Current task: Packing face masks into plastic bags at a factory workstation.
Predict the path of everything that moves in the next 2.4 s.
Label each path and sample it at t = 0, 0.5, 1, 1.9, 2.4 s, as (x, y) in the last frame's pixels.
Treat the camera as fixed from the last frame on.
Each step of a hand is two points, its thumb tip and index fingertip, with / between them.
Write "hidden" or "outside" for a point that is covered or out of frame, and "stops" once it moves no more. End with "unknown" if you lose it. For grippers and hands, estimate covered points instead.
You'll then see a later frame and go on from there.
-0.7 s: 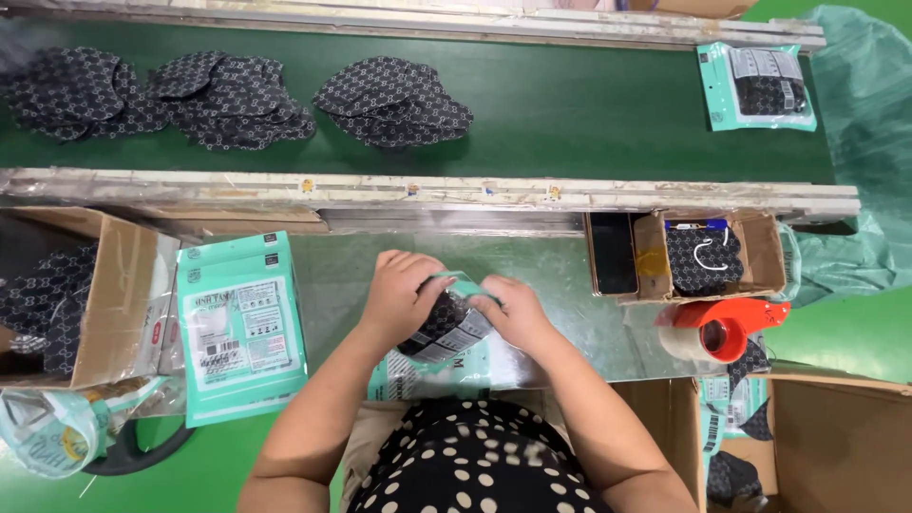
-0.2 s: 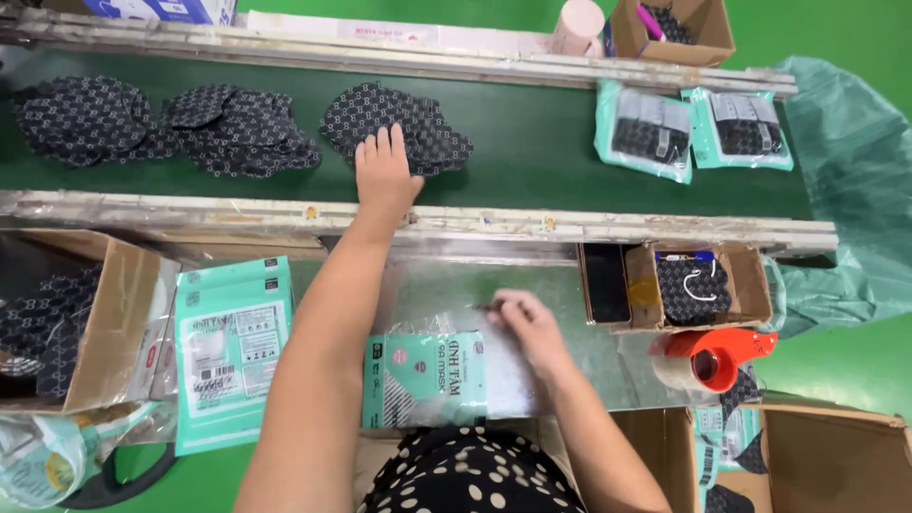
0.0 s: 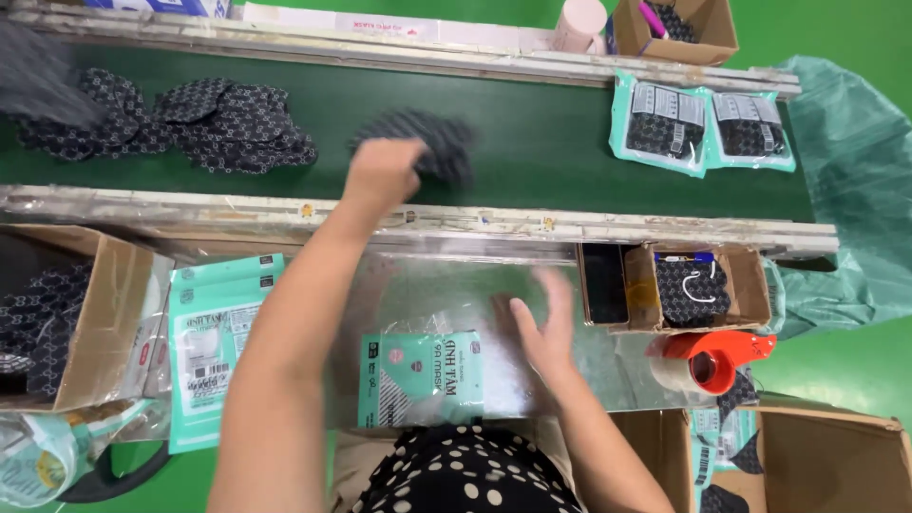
stack of black patterned masks: (416, 148) (439, 286) (458, 323) stops
empty teal plastic bag: (219, 363) (219, 363) (219, 363) (216, 336) (266, 327)
left hand: (414, 178)/(425, 158) (425, 306)/(416, 254) (444, 372)/(439, 276) (244, 296)/(228, 287) (311, 302)/(301, 297)
right hand: (509, 303)/(525, 274) (450, 369)/(466, 282) (452, 355)/(474, 285) (468, 348)/(460, 330) (451, 346)/(451, 319)

